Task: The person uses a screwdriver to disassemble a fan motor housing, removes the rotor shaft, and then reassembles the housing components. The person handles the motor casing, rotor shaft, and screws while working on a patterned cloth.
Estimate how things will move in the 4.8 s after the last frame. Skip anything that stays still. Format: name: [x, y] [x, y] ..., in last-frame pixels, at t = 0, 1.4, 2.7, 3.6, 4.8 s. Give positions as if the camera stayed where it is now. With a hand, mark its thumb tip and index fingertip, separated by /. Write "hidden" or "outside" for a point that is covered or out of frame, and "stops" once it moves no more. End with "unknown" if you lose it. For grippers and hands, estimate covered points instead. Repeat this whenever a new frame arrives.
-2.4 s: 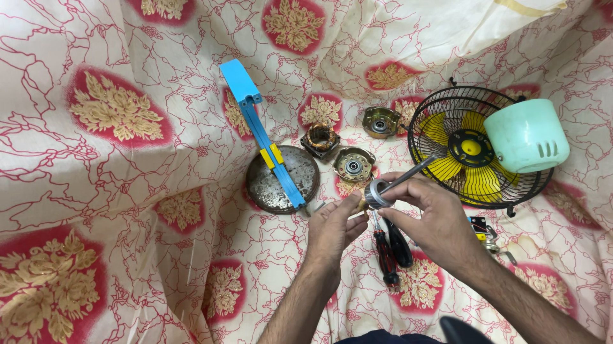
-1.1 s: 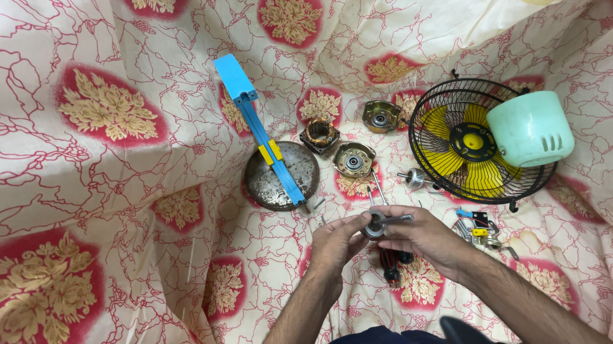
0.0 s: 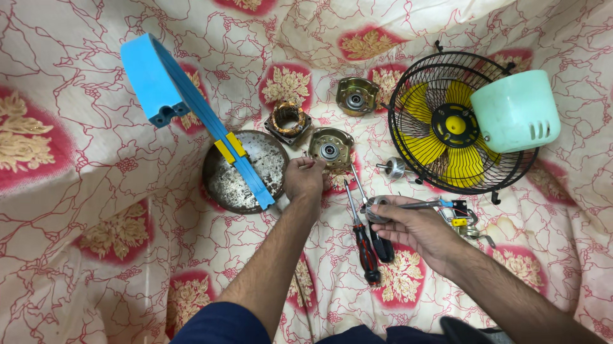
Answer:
rotor with steel shaft: [385, 209] [373, 211] [354, 213] [350, 254] [314, 244]
brass-tinted motor end cover: [330, 149] [338, 228] [342, 225] [347, 267] [306, 261]
left hand: [323, 163]/[315, 165] [352, 241]/[343, 221] [341, 224]/[330, 219] [348, 269]/[344, 256] [321, 255]/[307, 246]
right hand: [381, 207]/[374, 208] [368, 239]/[368, 199] [379, 212]/[367, 217] [372, 249]/[364, 251] [378, 257]/[383, 225]

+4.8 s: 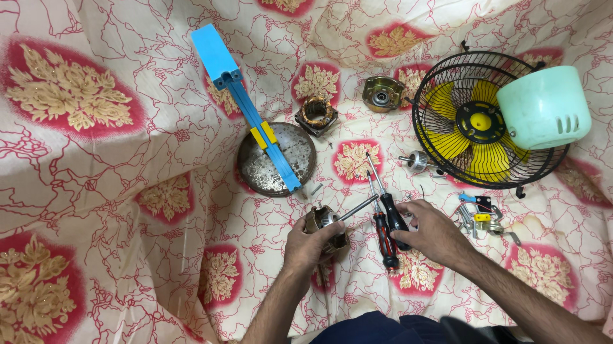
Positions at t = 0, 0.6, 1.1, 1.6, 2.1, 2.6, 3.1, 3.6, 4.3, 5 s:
rotor with steel shaft: [333, 218] [334, 220] [327, 228] [323, 227] [330, 225] [351, 210] [362, 207] [374, 205] [358, 212] [354, 215]
brass-tinted motor end cover: [326, 231] [324, 232] [320, 233] [318, 230] [323, 230] [342, 215] [340, 213] [338, 216] [332, 216] [331, 215]
copper-wound stator: [316, 115] [316, 115] [309, 115] [304, 110] [365, 168] [389, 191] [371, 208] [364, 211] [350, 214] [349, 215]
left hand: [340, 226]/[327, 221] [335, 223]/[325, 225] [325, 231]/[322, 224] [320, 228]/[314, 222] [330, 229]/[321, 221] [355, 212]/[334, 203] [345, 214]/[341, 206] [340, 207]/[349, 203] [358, 219]/[321, 207] [357, 230]/[318, 201]
right hand: [393, 236]/[399, 208] [382, 208]/[389, 189] [310, 139]/[331, 100] [302, 126]/[315, 114] [383, 168]/[373, 166] [392, 203]/[399, 171] [369, 222]/[383, 193] [352, 229]/[371, 196] [353, 236]/[356, 202] [353, 242]/[358, 188]

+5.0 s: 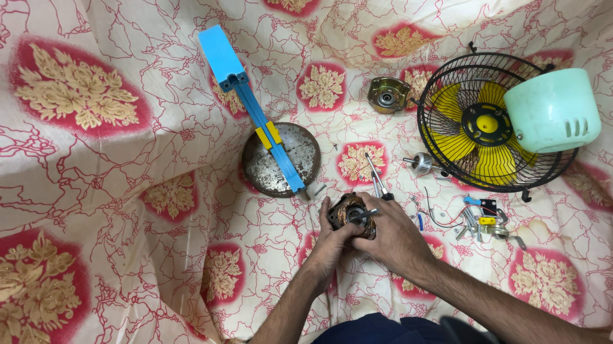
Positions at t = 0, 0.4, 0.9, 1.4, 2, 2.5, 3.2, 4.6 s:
rotor with steel shaft: [359, 216] [359, 218] [359, 217] [358, 209] [350, 207] [348, 206] [351, 211] [361, 202]
brass-tinted motor end cover: [335, 216] [339, 219] [338, 214] [337, 204] [335, 207] [334, 221] [359, 233] hidden
copper-wound stator: [353, 216] [356, 218] [355, 218] [356, 211] [350, 210] [348, 208] [356, 215] [361, 236]
perforated metal motor end cover: [388, 96] [388, 96] [388, 96] [388, 96] [388, 96] [386, 98] [398, 191] [359, 199]
left hand: [362, 231]/[323, 201] [358, 230]/[329, 200] [356, 227]/[335, 207] [351, 211]/[348, 203] [340, 205]/[340, 198] [330, 208]/[317, 203] [351, 213]/[344, 202] [347, 218]/[333, 201]
right hand: [357, 243]/[363, 189] [370, 234]/[372, 186] [371, 212]/[370, 207] [371, 205]/[370, 206] [372, 162]/[383, 144] [373, 135]/[378, 117] [410, 206]/[413, 192] [381, 207]/[371, 202]

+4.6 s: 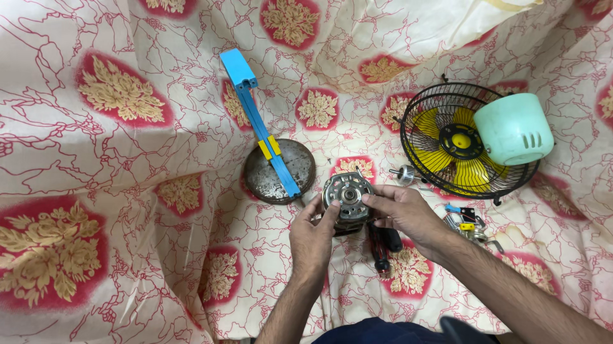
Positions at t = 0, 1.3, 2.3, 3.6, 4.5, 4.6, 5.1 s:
left hand: [337, 206]/[325, 196] [334, 200]/[323, 201] [340, 197]/[335, 211] [336, 199]/[331, 196] [335, 208]/[320, 197] [335, 206]/[322, 194] [335, 204]/[324, 193]
right hand: [366, 198]/[358, 196] [364, 189]/[365, 186] [362, 190]/[360, 195] [359, 198]/[356, 202] stops

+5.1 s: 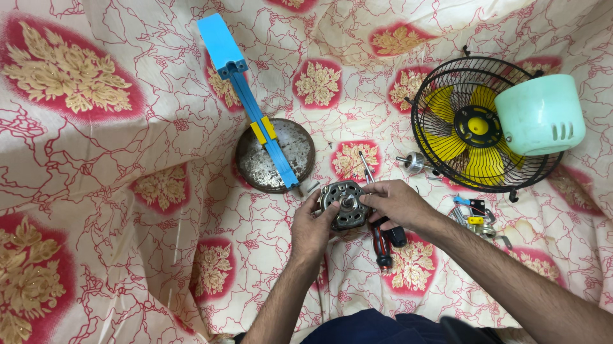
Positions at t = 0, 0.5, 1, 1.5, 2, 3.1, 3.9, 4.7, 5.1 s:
rotor with steel shaft: [349, 202] [348, 201] [347, 200] [346, 202] [347, 201] [347, 201] [353, 206] [389, 226] [392, 230]
copper-wound stator: [348, 230] [347, 230] [346, 231] [342, 230] [342, 230] [344, 228] [351, 234] [351, 206] [356, 209]
perforated metal motor end cover: [345, 204] [344, 203] [343, 203] [343, 203] [343, 203] [343, 203] [350, 209] [372, 226] [376, 225]
long silver screw: [313, 187] [313, 187] [313, 187] [313, 188] hidden [361, 185] [361, 186] [354, 203] [355, 207]
left hand: [336, 203]/[323, 188] [336, 202]/[320, 187] [336, 200]/[320, 186] [310, 196]/[305, 189] [316, 200]/[310, 203] [337, 202]/[318, 193] [350, 208]/[335, 197] [375, 221]/[341, 199] [378, 223]/[344, 189]
right hand: [362, 199]/[360, 194] [360, 199]/[360, 195] [361, 198]/[360, 194] [361, 199]/[359, 193] [362, 198]/[360, 193] [367, 189]/[362, 183] [373, 188]/[363, 183] [365, 205]/[368, 202] [360, 205]/[374, 201]

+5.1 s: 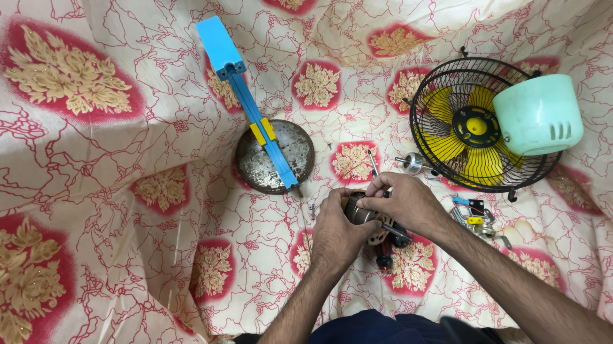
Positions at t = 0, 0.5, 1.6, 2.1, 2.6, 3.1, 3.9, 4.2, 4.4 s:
rotor with steel shaft: [394, 231] [379, 245] [355, 257] [354, 257] [352, 255] [355, 247] [359, 233] [359, 228] [361, 224]
brass-tinted motor end cover: [348, 203] [347, 203] hidden [345, 199] [342, 199] [338, 200] [325, 196] stops
copper-wound stator: [357, 210] [352, 208] [352, 208] [350, 209] [349, 207] [344, 207] [332, 204] stops
perforated metal motor end cover: [377, 226] [364, 215] [362, 211] [363, 216] [362, 214] [352, 219] [344, 215] stops
black-handled screwdriver: [398, 240] [398, 240] [398, 240] [398, 240] [398, 240] [396, 222] [441, 241] [429, 260] [422, 257]
long silver screw: [356, 208] hidden [353, 186] [351, 191] hidden hidden hidden hidden hidden
left hand: [380, 225]/[345, 191] [372, 227]/[349, 194] [362, 217]/[350, 195] [365, 220]/[347, 188] [362, 218]/[350, 195] [359, 214]/[343, 194] [341, 199]/[329, 185] [337, 196]/[328, 183] [335, 194]/[325, 184]
right hand: [362, 207]/[375, 203] [382, 190]/[384, 188] [351, 180]/[355, 180] [360, 199]/[359, 195] [365, 197]/[356, 194] [385, 219]/[398, 207] [434, 213]/[431, 236] [410, 247]/[414, 254] [404, 246]/[409, 247]

